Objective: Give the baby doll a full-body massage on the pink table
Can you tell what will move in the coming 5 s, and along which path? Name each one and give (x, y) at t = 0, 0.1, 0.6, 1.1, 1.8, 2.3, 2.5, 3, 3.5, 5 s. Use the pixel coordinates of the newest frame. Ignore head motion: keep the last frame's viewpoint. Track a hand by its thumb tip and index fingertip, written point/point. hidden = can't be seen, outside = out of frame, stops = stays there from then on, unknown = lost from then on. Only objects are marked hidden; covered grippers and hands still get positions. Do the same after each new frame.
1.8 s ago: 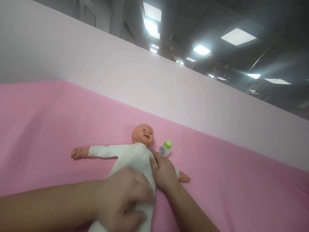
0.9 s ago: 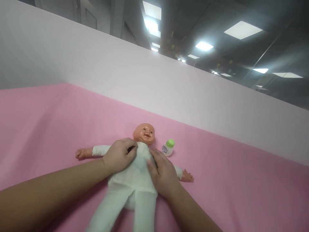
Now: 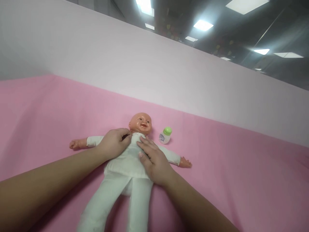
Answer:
left hand: (131, 137)/(132, 140) (131, 137)/(132, 140) (131, 137)/(132, 139) (131, 137)/(132, 138) (131, 136)/(132, 139) (130, 137)/(132, 139) (131, 137)/(132, 139) (130, 137)/(132, 138) (132, 137)/(133, 138) (147, 173)/(155, 170)
right hand: (139, 155)/(136, 143) (142, 151)/(139, 141) (140, 167)/(132, 157) (144, 173)/(132, 160) (144, 173)/(132, 160) (125, 186)/(119, 170) (123, 187)/(119, 170) (124, 187)/(118, 171) (123, 190)/(117, 171) unknown

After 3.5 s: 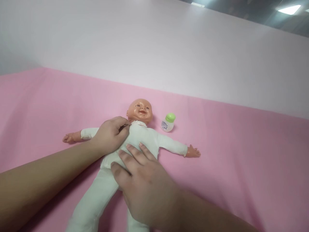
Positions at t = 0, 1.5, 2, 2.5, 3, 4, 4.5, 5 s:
baby doll in white outfit: (129, 155) (129, 155) (129, 155) (129, 155) (129, 155) (136, 151) (135, 152) (134, 152)
left hand: (129, 128)/(132, 128) (146, 167)/(155, 164) (147, 188)/(160, 168) (147, 166)/(155, 161) (135, 141)/(143, 141) (96, 127)/(95, 124) (99, 124)/(95, 114) (92, 118)/(94, 115)

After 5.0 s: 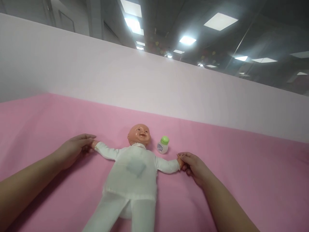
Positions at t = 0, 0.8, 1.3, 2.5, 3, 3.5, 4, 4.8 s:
left hand: (96, 142)/(97, 138) (102, 139)/(101, 144) (99, 141)/(100, 141) (97, 143)/(100, 141) (99, 141)/(98, 146) (100, 143)/(101, 143) stops
right hand: (180, 156)/(178, 158) (178, 157)/(180, 162) (181, 157)/(177, 159) (182, 160)/(180, 159) (183, 153)/(183, 161) (182, 160)/(180, 158) (182, 154)/(183, 163) (182, 159)/(179, 157)

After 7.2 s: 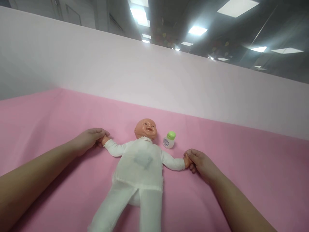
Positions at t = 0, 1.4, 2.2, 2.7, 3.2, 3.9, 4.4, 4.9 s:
left hand: (108, 134)/(109, 137) (108, 135)/(110, 136) (108, 134)/(109, 137) (107, 134)/(108, 137) (117, 142)/(117, 142) (131, 170)/(140, 156) (133, 174)/(144, 160) (114, 129)/(111, 136)
right hand: (186, 151)/(185, 159) (188, 151)/(186, 157) (185, 154)/(188, 159) (189, 150)/(185, 152) (185, 156)/(180, 151) (165, 176)/(156, 164) (156, 181)/(148, 170) (181, 145)/(183, 139)

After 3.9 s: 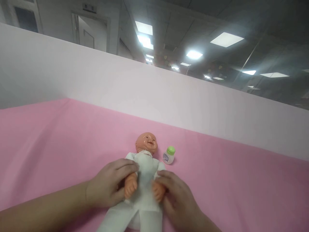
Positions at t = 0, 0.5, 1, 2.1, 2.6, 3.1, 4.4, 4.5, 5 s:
left hand: (131, 186)/(141, 171) (133, 191)/(144, 176) (116, 142)/(113, 149) (127, 166)/(135, 156) (131, 181)/(143, 170) (117, 145)/(113, 145) (129, 171)/(138, 163) (127, 159)/(129, 153) (117, 146)/(116, 144)
right hand: (165, 195)/(156, 181) (155, 200)/(148, 188) (181, 161)/(183, 155) (176, 170)/(183, 155) (161, 195)/(147, 188) (180, 160)/(183, 158) (162, 183)/(158, 170) (168, 173)/(167, 161) (182, 161)/(184, 160)

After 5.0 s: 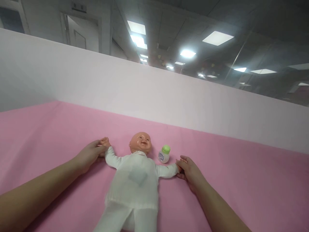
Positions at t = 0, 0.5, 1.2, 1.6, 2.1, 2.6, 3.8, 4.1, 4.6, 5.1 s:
left hand: (110, 148)/(109, 146) (116, 152)/(113, 145) (119, 182)/(136, 171) (118, 153)/(115, 156) (112, 151)/(110, 149) (118, 181)/(135, 170) (113, 152)/(110, 150) (117, 150)/(114, 144) (125, 179)/(134, 167) (124, 176)/(133, 164)
right hand: (177, 159)/(179, 157) (175, 160)/(180, 154) (157, 191)/(147, 179) (176, 157)/(178, 151) (177, 158)/(183, 153) (153, 193)/(146, 190) (176, 161)/(182, 154) (181, 154)/(182, 150) (155, 189)/(149, 181) (154, 188)/(147, 176)

